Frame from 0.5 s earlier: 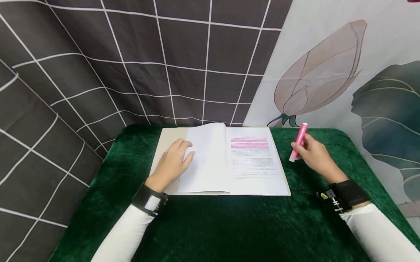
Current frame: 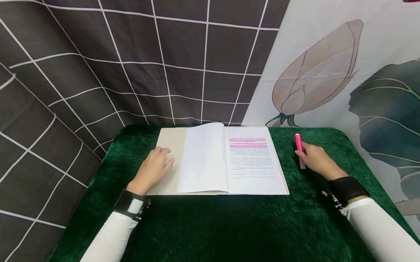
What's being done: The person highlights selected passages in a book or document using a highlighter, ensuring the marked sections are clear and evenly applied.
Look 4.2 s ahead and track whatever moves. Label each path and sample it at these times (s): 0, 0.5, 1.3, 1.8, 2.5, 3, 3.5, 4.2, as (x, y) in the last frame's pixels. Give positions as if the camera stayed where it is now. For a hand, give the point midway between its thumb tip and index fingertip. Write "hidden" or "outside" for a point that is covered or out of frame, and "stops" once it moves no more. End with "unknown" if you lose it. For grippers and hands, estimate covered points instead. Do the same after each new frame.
cream document folder with printed pages: (220, 160) (220, 160) (220, 160) (220, 160) (219, 159) (220, 158) (223, 156) (228, 155)
left hand: (174, 156) (166, 156) (156, 157) (157, 160) (155, 157) (155, 148) (161, 144) (186, 150)
right hand: (302, 147) (302, 160) (285, 144) (279, 150) stops

